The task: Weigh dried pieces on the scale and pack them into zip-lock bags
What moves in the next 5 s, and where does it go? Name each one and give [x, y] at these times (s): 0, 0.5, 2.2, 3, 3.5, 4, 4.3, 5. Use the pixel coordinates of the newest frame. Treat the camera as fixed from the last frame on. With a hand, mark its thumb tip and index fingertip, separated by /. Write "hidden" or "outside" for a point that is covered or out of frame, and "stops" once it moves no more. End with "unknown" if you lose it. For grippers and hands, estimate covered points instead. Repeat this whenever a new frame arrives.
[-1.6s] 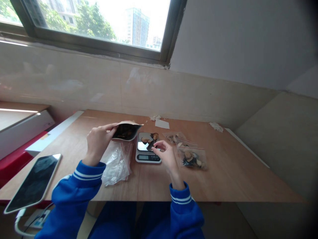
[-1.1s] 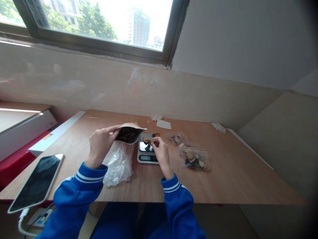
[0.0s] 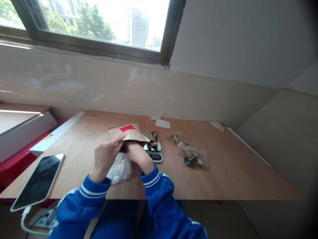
brown paper pouch with red label: [128, 135] [127, 135] [126, 136] [126, 136] [123, 123] [123, 117] stops
left hand: [121, 141]/[121, 136] [120, 142]/[119, 136] [116, 145]/[116, 138] [115, 136]/[113, 132] [113, 112]/[111, 110] [110, 122]/[103, 116] [116, 141]/[115, 143] [128, 161]/[124, 164]
right hand: [125, 146]/[120, 141] [128, 149]/[120, 147] [120, 143]/[116, 137] [153, 146]/[151, 144] [157, 138]/[160, 136] [171, 148]/[169, 147] [175, 160]/[175, 162] [174, 162]/[172, 162]

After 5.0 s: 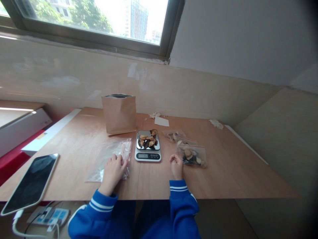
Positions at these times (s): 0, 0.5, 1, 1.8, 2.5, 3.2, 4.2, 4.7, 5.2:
clear zip-lock bag: [121, 154] [128, 152] [124, 147] [127, 147] [126, 150] [127, 151] [129, 155] stops
bunch of dried pieces: hidden hidden hidden hidden hidden [147, 141] [130, 146] [128, 147] hidden
left hand: [125, 161]/[122, 163] [131, 162]/[131, 167] [118, 148]/[116, 159] [127, 145]/[127, 152] [123, 147]/[125, 156] [125, 147]/[127, 157] [126, 150]/[128, 158] [126, 152]/[127, 160] [124, 153]/[128, 156]
right hand: [173, 161]/[171, 162] [132, 161]/[130, 163] [148, 150]/[147, 146] [156, 143]/[153, 139] [137, 138]/[134, 133] [148, 142]/[148, 140] [132, 138]/[128, 134] [140, 139]/[140, 135] [146, 132]/[144, 132]

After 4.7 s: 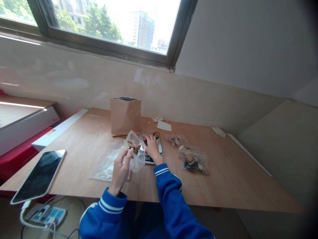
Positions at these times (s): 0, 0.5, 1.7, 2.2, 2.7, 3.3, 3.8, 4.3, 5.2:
clear zip-lock bag: [135, 151] [135, 153] [135, 154] [136, 154] [135, 156] [134, 157] [132, 165] [134, 168] [143, 154]
curled brown dried piece: [157, 135] hidden [154, 140] [155, 144] [148, 156] [150, 145] hidden hidden hidden
right hand: [143, 142]/[143, 137] [150, 134]/[148, 134] [153, 139]/[153, 135] [163, 140]/[160, 138] [145, 158]/[143, 153] [147, 148]/[150, 142] [136, 155]/[133, 170] [136, 170]/[136, 166] [158, 155]/[153, 148]

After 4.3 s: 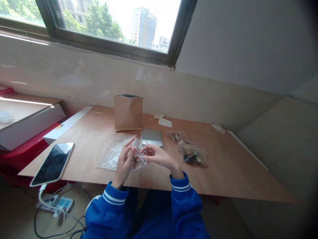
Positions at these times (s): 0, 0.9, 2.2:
clear zip-lock bag: [137, 157] [146, 144] [154, 157]
left hand: [134, 149]/[139, 153] [133, 148]/[132, 140] [136, 145]/[137, 144]
right hand: [140, 158]/[139, 155] [159, 145]/[154, 140] [177, 149]/[172, 148]

